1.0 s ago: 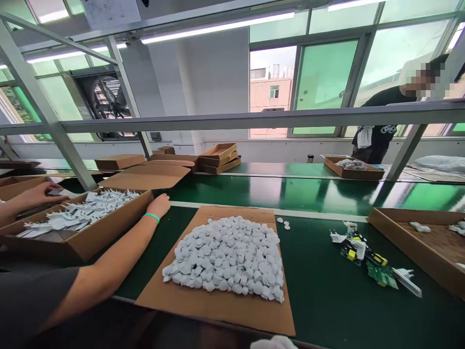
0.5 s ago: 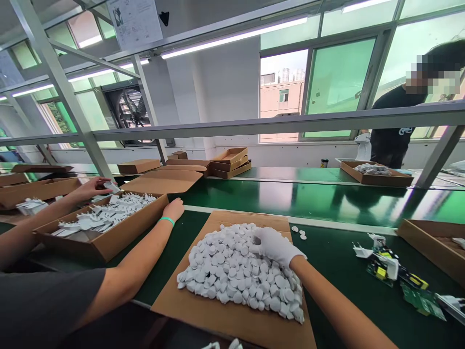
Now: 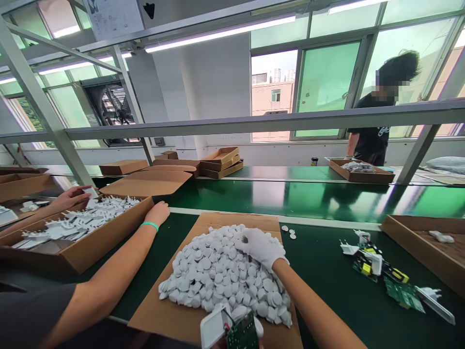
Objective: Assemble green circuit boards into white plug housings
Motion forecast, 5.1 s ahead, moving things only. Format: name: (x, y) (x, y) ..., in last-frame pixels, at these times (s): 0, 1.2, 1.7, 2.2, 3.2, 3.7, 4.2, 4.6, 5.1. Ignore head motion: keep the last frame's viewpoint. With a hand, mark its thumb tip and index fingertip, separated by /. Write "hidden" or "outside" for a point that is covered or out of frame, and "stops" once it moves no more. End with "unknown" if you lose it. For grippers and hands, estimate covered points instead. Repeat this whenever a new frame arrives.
green circuit board with white plug: (240, 334) (286, 240) (286, 250) (290, 277) (289, 278) (293, 284) (245, 233) (237, 214) (248, 221)
round white pad: hidden (295, 246) (292, 251) (295, 278) (294, 279) (297, 284) (245, 231) (237, 211) hidden
left hand: (194, 211)/(176, 231) (300, 264)/(293, 230) unknown
right hand: (240, 245)/(246, 249) (299, 247)/(294, 237) (294, 247)/(272, 235) (293, 250)/(276, 243) (294, 260)/(278, 233) (296, 251)/(278, 236) (291, 232)/(282, 231) (285, 256)/(269, 243) (281, 243)/(274, 240)

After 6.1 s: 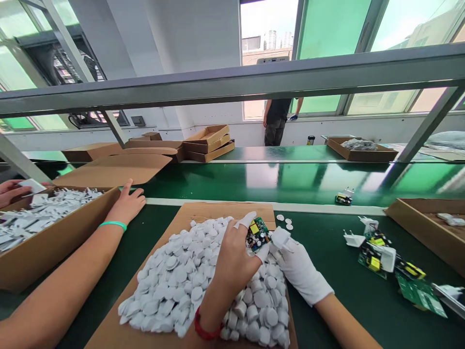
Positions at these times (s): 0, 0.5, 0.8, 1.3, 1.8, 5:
green circuit board with white plug: (257, 235) (262, 237) (255, 236) (268, 248) (274, 263) (285, 284)
round white pad: hidden hidden hidden hidden (309, 253) (299, 279)
left hand: (261, 243)/(255, 216) (274, 253)/(256, 220) (270, 249)/(254, 218) (256, 261)/(261, 250) (287, 288)/(272, 239) (296, 338)/(277, 234)
right hand: (267, 243)/(265, 236) (290, 228)/(286, 218) (288, 237)/(286, 224) (319, 247)/(308, 238) (309, 265)/(303, 243) (333, 275)/(283, 237)

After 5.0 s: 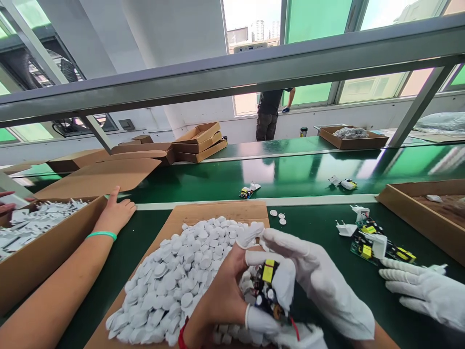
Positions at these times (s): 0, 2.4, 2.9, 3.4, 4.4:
green circuit board with white plug: (272, 287) (236, 188) stops
green circuit board with white plug: (366, 248) hidden hidden (319, 217) (223, 268)
right hand: (317, 277)/(269, 238) (330, 220)/(318, 208) (339, 230)/(330, 226) (352, 211)/(345, 193) (272, 246)/(264, 235)

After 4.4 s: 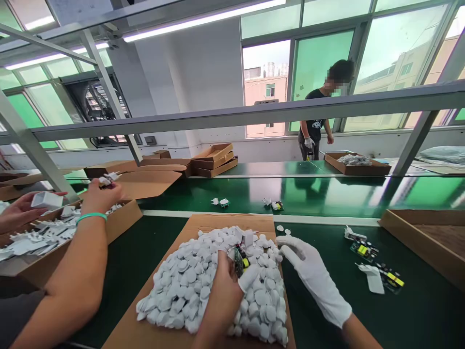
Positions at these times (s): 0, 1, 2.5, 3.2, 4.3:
green circuit board with white plug: (240, 260) (260, 230) (279, 253) (289, 243) (283, 254)
round white pad: hidden (276, 248) hidden hidden (278, 259)
left hand: (260, 262)/(243, 250) (266, 239)/(267, 230) (261, 266)/(276, 253) (278, 262)/(296, 245) (262, 272)/(279, 260)
right hand: (279, 249)/(273, 242) (278, 248)/(277, 245) (284, 249)/(283, 245) (286, 258)/(288, 229) (272, 259)/(271, 230)

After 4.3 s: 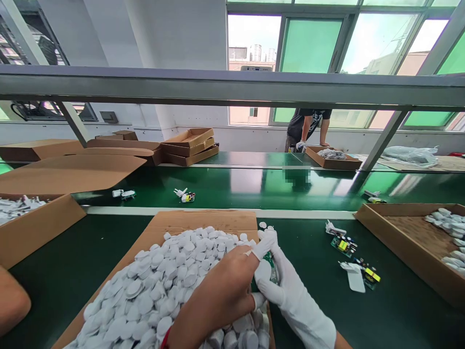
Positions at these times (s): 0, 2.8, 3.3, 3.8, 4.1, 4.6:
green circuit board with white plug: (269, 266) hidden hidden (225, 244) (236, 245) (245, 258)
right hand: (257, 275)/(255, 234) (250, 272)/(244, 263) unknown

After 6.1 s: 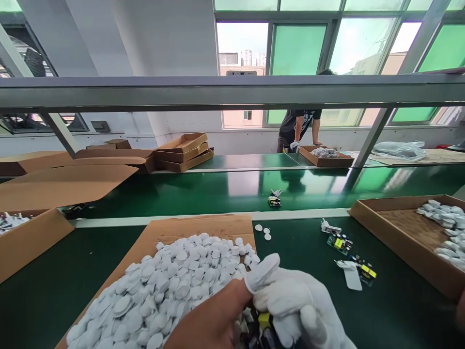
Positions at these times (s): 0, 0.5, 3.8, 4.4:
green circuit board with white plug: (262, 328) (260, 334) (268, 289) (256, 275)
round white pad: hidden hidden (281, 280) (266, 268)
left hand: (265, 284)/(281, 267) (263, 333)/(282, 268) (284, 333)/(258, 258) (258, 285)/(252, 264)
right hand: (306, 315)/(272, 312) outside/(294, 331) unknown

